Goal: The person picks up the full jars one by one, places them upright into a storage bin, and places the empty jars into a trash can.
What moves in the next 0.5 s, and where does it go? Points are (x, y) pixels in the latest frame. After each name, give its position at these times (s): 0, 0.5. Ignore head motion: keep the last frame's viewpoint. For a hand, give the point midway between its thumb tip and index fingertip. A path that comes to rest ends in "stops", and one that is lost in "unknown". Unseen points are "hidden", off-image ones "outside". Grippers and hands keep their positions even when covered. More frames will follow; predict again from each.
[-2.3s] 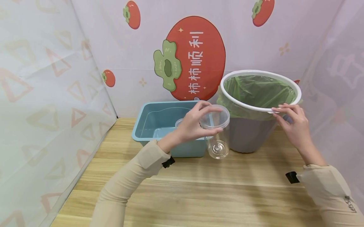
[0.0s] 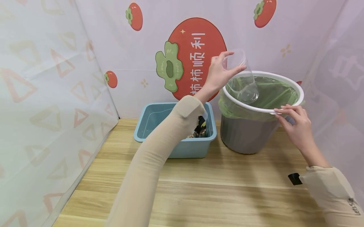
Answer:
left hand: (241, 59) (234, 88)

